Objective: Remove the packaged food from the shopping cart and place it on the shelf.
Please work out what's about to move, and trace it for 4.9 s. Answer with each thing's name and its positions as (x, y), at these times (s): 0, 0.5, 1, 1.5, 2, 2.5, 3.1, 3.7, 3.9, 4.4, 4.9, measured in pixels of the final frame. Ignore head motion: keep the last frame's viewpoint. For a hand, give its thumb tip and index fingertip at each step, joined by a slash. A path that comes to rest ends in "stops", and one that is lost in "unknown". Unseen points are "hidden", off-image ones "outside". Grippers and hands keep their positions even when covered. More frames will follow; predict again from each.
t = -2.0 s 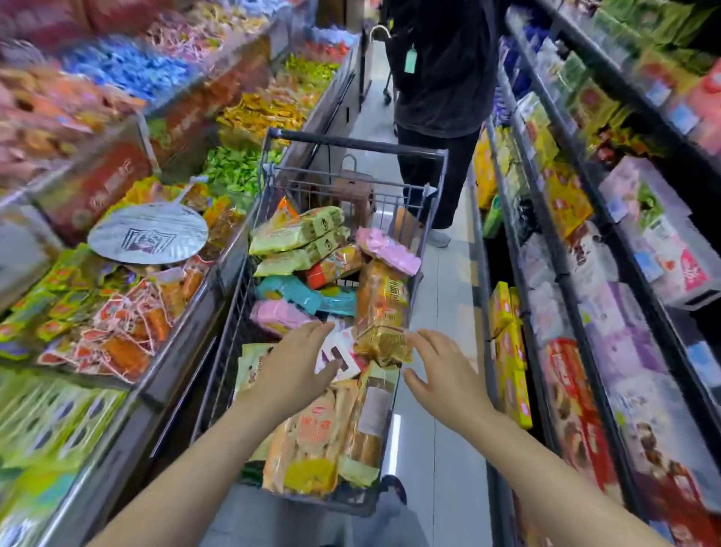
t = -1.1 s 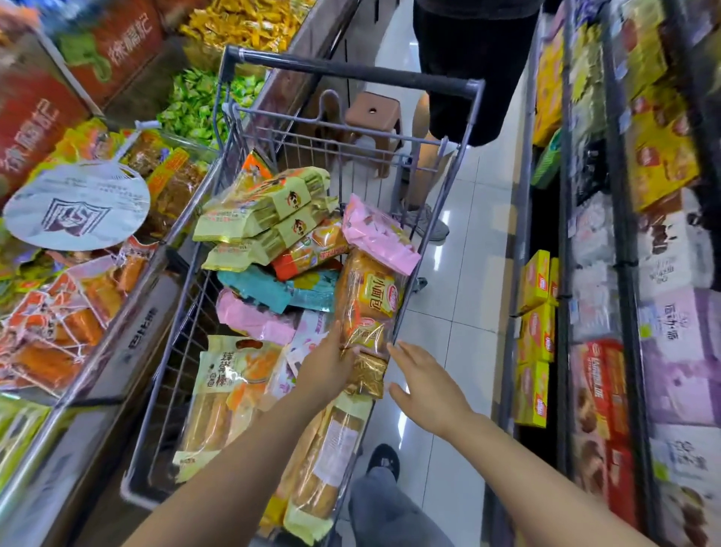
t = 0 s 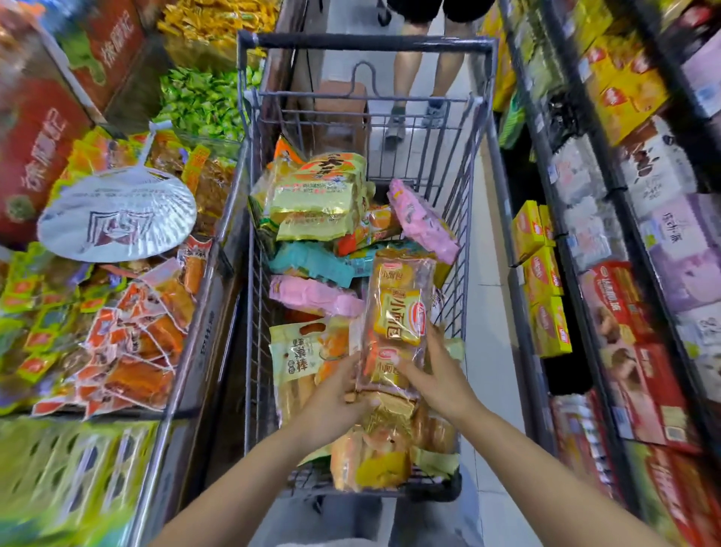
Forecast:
gold and clear bag of mini bread: (397, 327) (363, 343) (368, 341) (560, 293) hidden hidden hidden hidden hidden hidden hidden
left hand: (378, 399)/(370, 353) (387, 324)/(324, 287) (366, 315)/(319, 280) (559, 265)/(497, 187) unknown
right hand: (389, 354)/(417, 310) (361, 389)/(385, 324) (392, 375)/(423, 324) (578, 391)/(658, 260) unknown

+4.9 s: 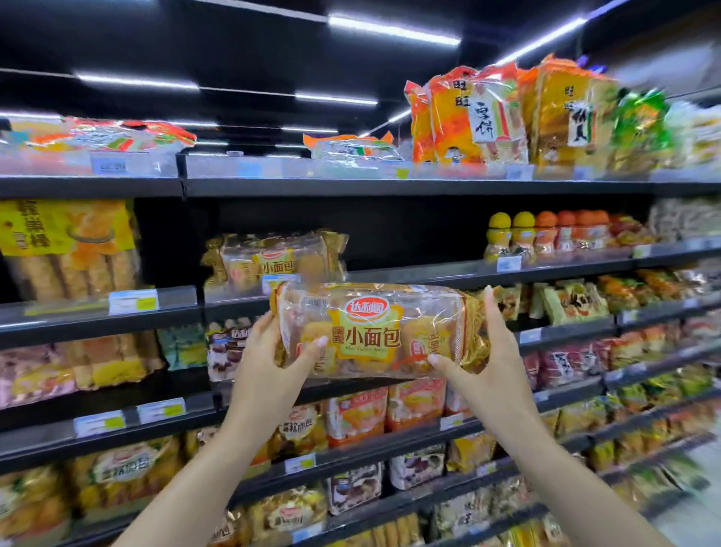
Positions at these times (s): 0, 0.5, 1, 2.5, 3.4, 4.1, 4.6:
gold and clear bag of mini bread: (375, 330) (415, 256) (409, 237) (403, 245) (429, 255) hidden hidden
left hand: (326, 335)/(313, 313) (385, 266)/(359, 246) (389, 245)/(352, 215) (383, 256)/(372, 248) (402, 404)/(377, 390) outside unknown
right hand: (430, 352)/(489, 280) (452, 275)/(498, 223) (436, 252)/(459, 215) (411, 256)/(406, 248) (419, 379)/(393, 370) outside unknown

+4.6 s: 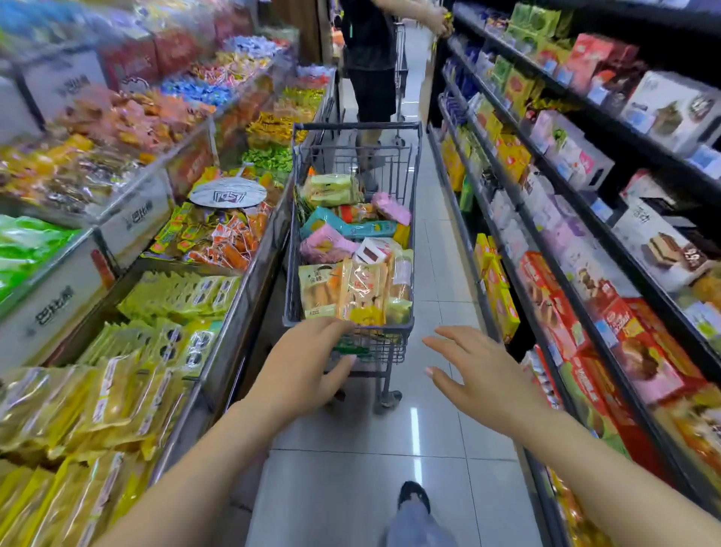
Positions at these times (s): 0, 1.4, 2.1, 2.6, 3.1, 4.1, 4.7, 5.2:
orange Swiss roll pack: (363, 292) (362, 292) (361, 243) (482, 201) (696, 207) outside outside outside
left hand: (352, 357)/(350, 326) (355, 276)/(345, 268) (355, 234)/(341, 222) (476, 188)/(464, 176) (691, 168)/(696, 165) outside outside outside
right hand: (432, 365)/(428, 346) (391, 296)/(389, 286) (396, 267)/(400, 257) (497, 208)/(518, 183) (717, 213)/outside outside outside outside

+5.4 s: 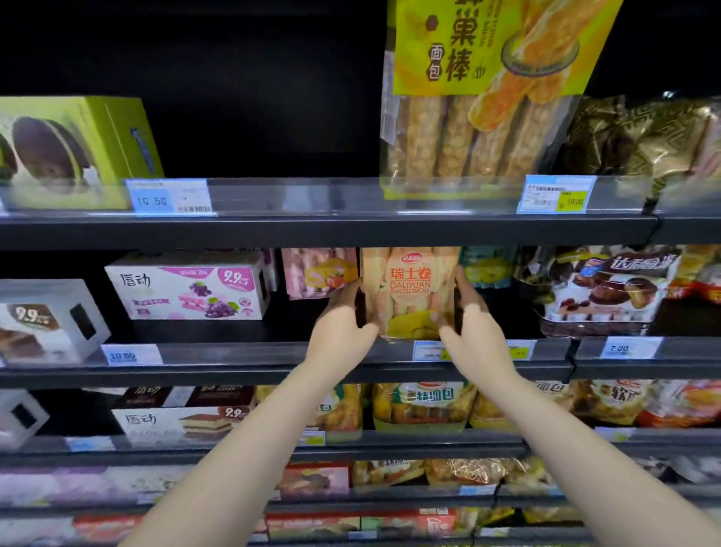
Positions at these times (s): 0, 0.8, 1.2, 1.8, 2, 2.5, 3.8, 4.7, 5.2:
left hand: (381, 314)/(367, 279) (388, 308)/(388, 280) (381, 339)/(366, 299) outside unknown
right hand: (433, 314)/(454, 270) (411, 310)/(417, 282) (443, 332)/(437, 295) outside outside unknown

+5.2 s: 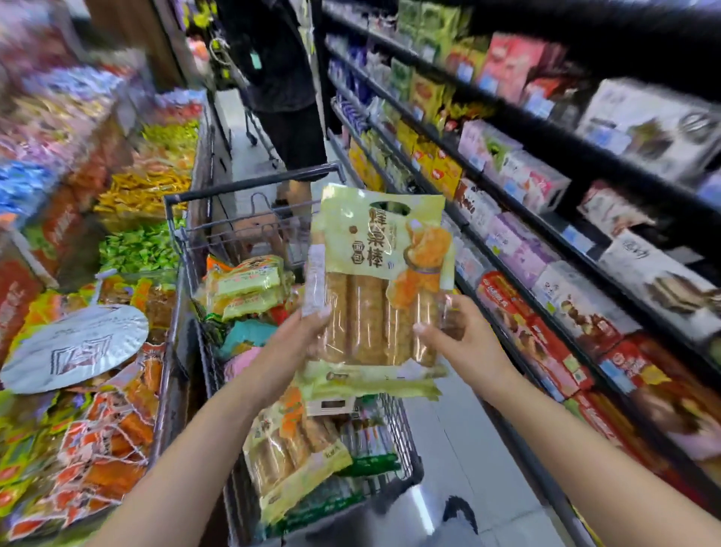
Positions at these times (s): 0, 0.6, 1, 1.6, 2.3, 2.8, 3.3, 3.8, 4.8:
pale green honeycomb bread stick pack: (377, 291) outside outside hidden hidden hidden outside outside outside
left hand: (334, 307)/(334, 302) (648, 267)/(676, 268) outside unknown
right hand: (415, 324)/(430, 298) outside unknown

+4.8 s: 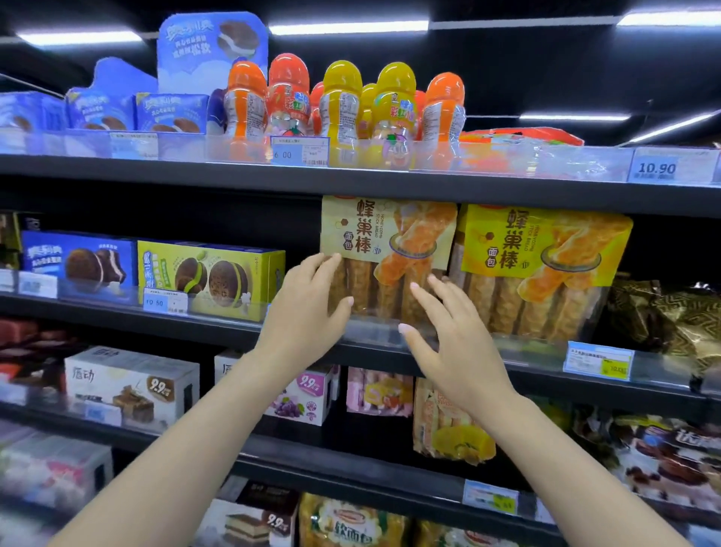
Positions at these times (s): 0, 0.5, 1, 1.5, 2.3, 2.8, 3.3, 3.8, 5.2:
left hand: (349, 296)/(335, 251) outside/(301, 517) unknown
right hand: (402, 324)/(411, 279) outside/(375, 505) outside unknown

